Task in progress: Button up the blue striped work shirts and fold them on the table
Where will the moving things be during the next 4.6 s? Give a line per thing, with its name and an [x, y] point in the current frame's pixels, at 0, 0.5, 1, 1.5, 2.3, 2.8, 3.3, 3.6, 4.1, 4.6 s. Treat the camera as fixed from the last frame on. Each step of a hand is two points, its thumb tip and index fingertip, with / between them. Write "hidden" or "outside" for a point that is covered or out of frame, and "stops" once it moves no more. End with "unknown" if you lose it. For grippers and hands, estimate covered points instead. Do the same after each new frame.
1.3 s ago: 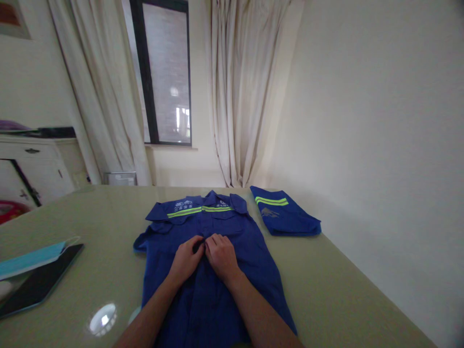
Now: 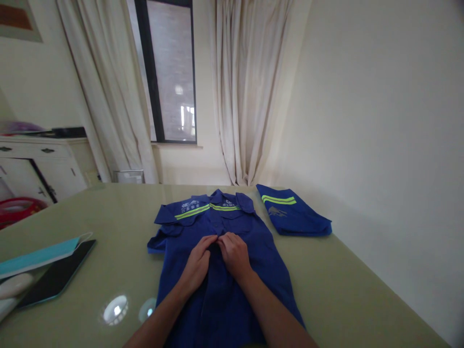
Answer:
blue striped work shirt with white chest logos: [220, 256] [216, 260] [213, 272] [212, 271] [212, 272] [214, 275] [216, 271] stops
left hand: [207, 253]/[218, 238] [208, 242]/[215, 241] [206, 256]/[213, 247] [202, 248]/[210, 246] [208, 239]/[209, 243] [211, 258]/[216, 244] [215, 230]/[213, 234] stops
right hand: [218, 240]/[218, 243] [213, 242]/[214, 236] [211, 265]/[213, 257] [216, 251]/[212, 250] [210, 245]/[209, 249] [218, 236]/[217, 232] [221, 236]/[216, 231] [220, 236]/[215, 226] [219, 233]/[216, 229] [217, 235]/[215, 233]

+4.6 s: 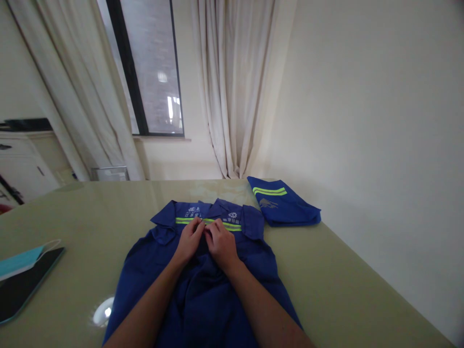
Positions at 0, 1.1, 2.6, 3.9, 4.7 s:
blue striped work shirt with white chest logos: [204, 269] [206, 270] [202, 284] [211, 261] [223, 249]
left hand: [204, 223]/[202, 230] [209, 225]/[211, 226] [202, 233]/[205, 234] [226, 243]/[223, 229] [227, 228]/[228, 218]
right hand: [206, 231]/[204, 230] [215, 227]/[210, 229] [214, 220]/[217, 214] [253, 206]/[251, 205] [241, 246]/[237, 232]

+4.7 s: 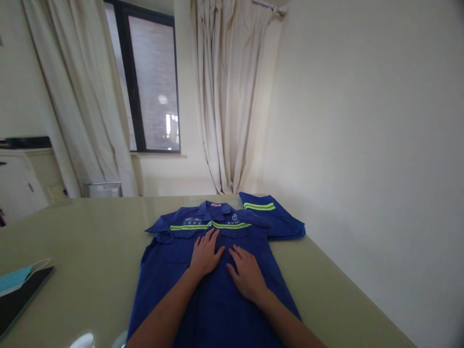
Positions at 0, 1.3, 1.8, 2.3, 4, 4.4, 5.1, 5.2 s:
blue striped work shirt with white chest logos: [214, 266] [107, 237] stops
blue striped work shirt with gray back print: [274, 216] [244, 240] [231, 254] [201, 255] [203, 264] [209, 258] [211, 247] [212, 243]
left hand: [218, 244]/[219, 234] [216, 267]/[217, 247] [209, 255]/[212, 257] unknown
right hand: [231, 262]/[228, 248] [224, 258]/[223, 258] [260, 239]/[257, 237] [247, 253]/[247, 244] [221, 228]/[227, 221] [207, 274]/[214, 245] [238, 263]/[238, 245] [240, 250]/[240, 237]

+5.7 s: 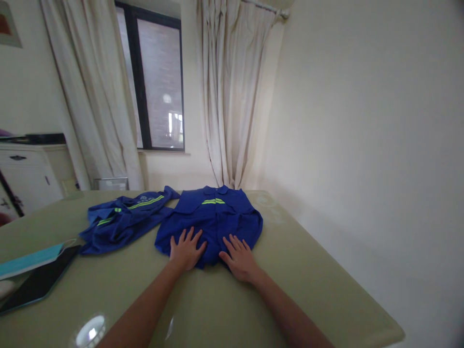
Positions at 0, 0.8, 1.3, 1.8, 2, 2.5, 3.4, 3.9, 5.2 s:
blue striped work shirt with gray back print: [212, 224] [219, 229] [216, 228] [218, 230] [217, 230] [216, 232] [215, 235] [215, 236] [216, 247]
left hand: [205, 241]/[202, 229] [198, 241]/[198, 233] [189, 244]/[196, 232] [210, 262]/[218, 251] [212, 264]/[218, 256] [203, 255]/[211, 253] [210, 254]/[215, 253] [212, 253]/[219, 252] [214, 250]/[220, 250]
right hand: [219, 252]/[222, 237] [270, 234]/[274, 251] [216, 249]/[216, 243] [225, 239]/[221, 245] [223, 241]/[220, 247] [213, 249]/[215, 249] [219, 244]/[218, 248] [218, 242]/[217, 249] [229, 242]/[222, 243]

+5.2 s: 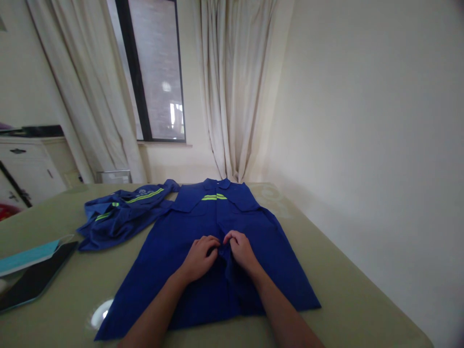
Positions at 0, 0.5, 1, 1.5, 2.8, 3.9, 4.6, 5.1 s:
blue striped work shirt with gray back print: [218, 246] [217, 248] [217, 248] [219, 251] [223, 252] [224, 251] [221, 256] [223, 256]
left hand: [217, 249]/[223, 249] [217, 238]/[218, 246] [217, 241]/[219, 249] [212, 266]/[222, 271] [220, 236]/[223, 238] [217, 238]/[229, 233] [222, 257]/[228, 249] [219, 232]/[222, 230]
right hand: [233, 240]/[225, 242] [220, 251]/[217, 244] [219, 246]/[221, 248] [230, 241]/[227, 238] [228, 238]/[224, 239] [231, 234]/[231, 238] [225, 237]/[226, 234] [229, 234]/[225, 231]

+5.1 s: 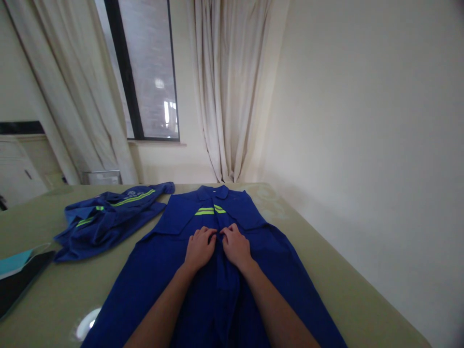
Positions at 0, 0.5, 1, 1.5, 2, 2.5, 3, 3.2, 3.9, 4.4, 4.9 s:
blue striped work shirt with gray back print: [218, 261] [217, 261] [217, 261] [218, 261] [216, 270] [215, 268] [214, 267] [213, 269] [216, 270] [213, 280] [211, 271]
left hand: [214, 236]/[217, 233] [207, 240]/[221, 230] [216, 233]/[218, 231] [212, 238]/[222, 231] [220, 264]/[222, 246] [213, 229]/[213, 229] [211, 224]/[213, 223] [211, 224]/[212, 224] [213, 233]/[218, 225] [206, 250]/[212, 250] [206, 225]/[209, 227]
right hand: [224, 238]/[220, 235] [220, 234]/[221, 234] [220, 235]/[218, 236] [225, 232]/[225, 232] [221, 233]/[220, 227] [221, 230]/[217, 228] [218, 227]/[215, 226] [219, 228]/[215, 224] [224, 228]/[220, 224] [216, 226]/[211, 220] [215, 227]/[209, 226]

